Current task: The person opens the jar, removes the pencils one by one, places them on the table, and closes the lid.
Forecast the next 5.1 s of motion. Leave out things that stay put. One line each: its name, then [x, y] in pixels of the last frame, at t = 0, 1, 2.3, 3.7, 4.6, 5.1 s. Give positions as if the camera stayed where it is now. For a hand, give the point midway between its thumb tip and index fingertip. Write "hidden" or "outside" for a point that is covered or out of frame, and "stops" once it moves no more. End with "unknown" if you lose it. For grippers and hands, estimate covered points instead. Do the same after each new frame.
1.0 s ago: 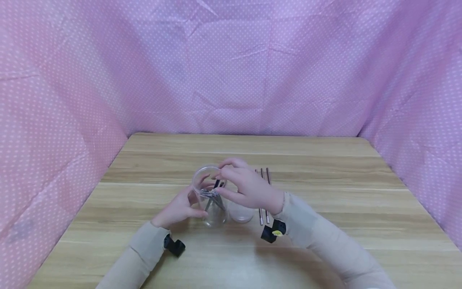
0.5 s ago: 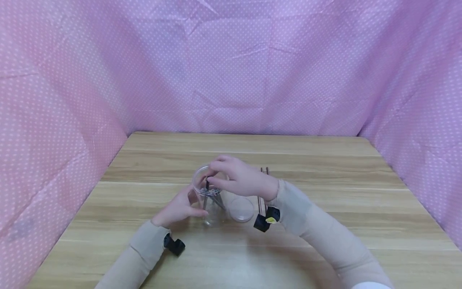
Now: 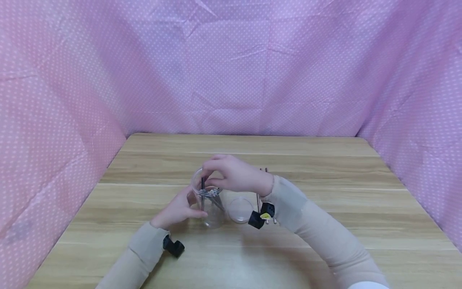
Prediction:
dark blue striped pencil: [203, 198] [202, 199] [208, 171] [236, 153] [255, 176] [269, 190]
right hand: [200, 185] [199, 188] [207, 151] [258, 125] [267, 147] [272, 161]

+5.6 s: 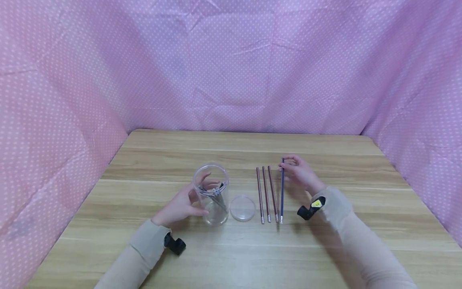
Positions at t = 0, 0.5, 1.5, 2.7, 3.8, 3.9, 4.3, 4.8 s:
dark blue striped pencil: [282, 191] [284, 190] [281, 190] [278, 192] [279, 203] stops
right hand: [281, 162] [280, 162] [274, 166] [272, 168] [246, 167] [240, 169] [227, 173] [224, 189]

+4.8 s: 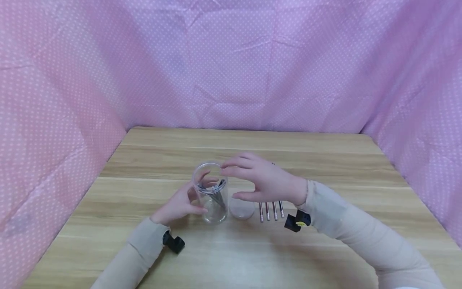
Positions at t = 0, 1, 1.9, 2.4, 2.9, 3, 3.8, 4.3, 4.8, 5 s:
black striped pencil: [215, 194] [214, 196] [212, 194] [211, 195] [212, 193] [212, 193] [211, 185] [216, 168] [225, 153] [228, 151]
right hand: [223, 188] [217, 193] [212, 178] [204, 181] [201, 181] [202, 181] [203, 170] [208, 145] [228, 120] [233, 118]

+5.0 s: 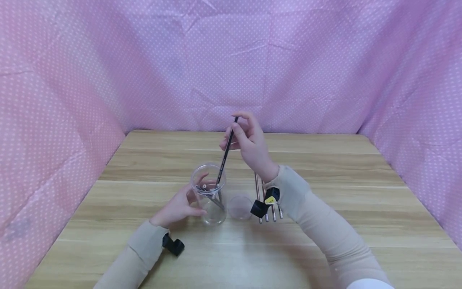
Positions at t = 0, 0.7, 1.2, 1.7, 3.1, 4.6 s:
black striped pencil: [226, 153] [221, 157] [233, 150] [256, 153] [287, 185] [282, 189]
right hand: [230, 120] [222, 131] [246, 119] [264, 124] [282, 161] [275, 168]

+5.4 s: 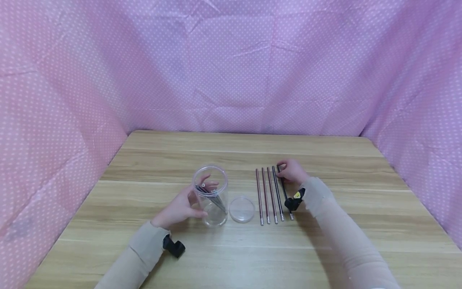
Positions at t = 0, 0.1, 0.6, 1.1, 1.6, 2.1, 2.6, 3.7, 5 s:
black striped pencil: [285, 192] [285, 192] [281, 174] stops
right hand: [276, 170] [276, 171] [280, 168] [271, 167] [255, 170] [236, 169] [222, 174] [201, 197] [202, 190]

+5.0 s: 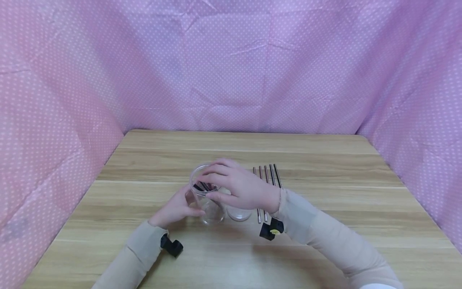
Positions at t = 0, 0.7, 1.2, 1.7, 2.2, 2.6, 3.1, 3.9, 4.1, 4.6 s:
dark blue striped pencil: hidden [214, 194] [212, 193] [212, 193] [212, 193] [212, 191] [209, 181] [214, 163] [218, 159] [232, 152]
right hand: [199, 189] [197, 183] [200, 181] [199, 181] [200, 181] [199, 177] [203, 161] [214, 140] [220, 136] [243, 124]

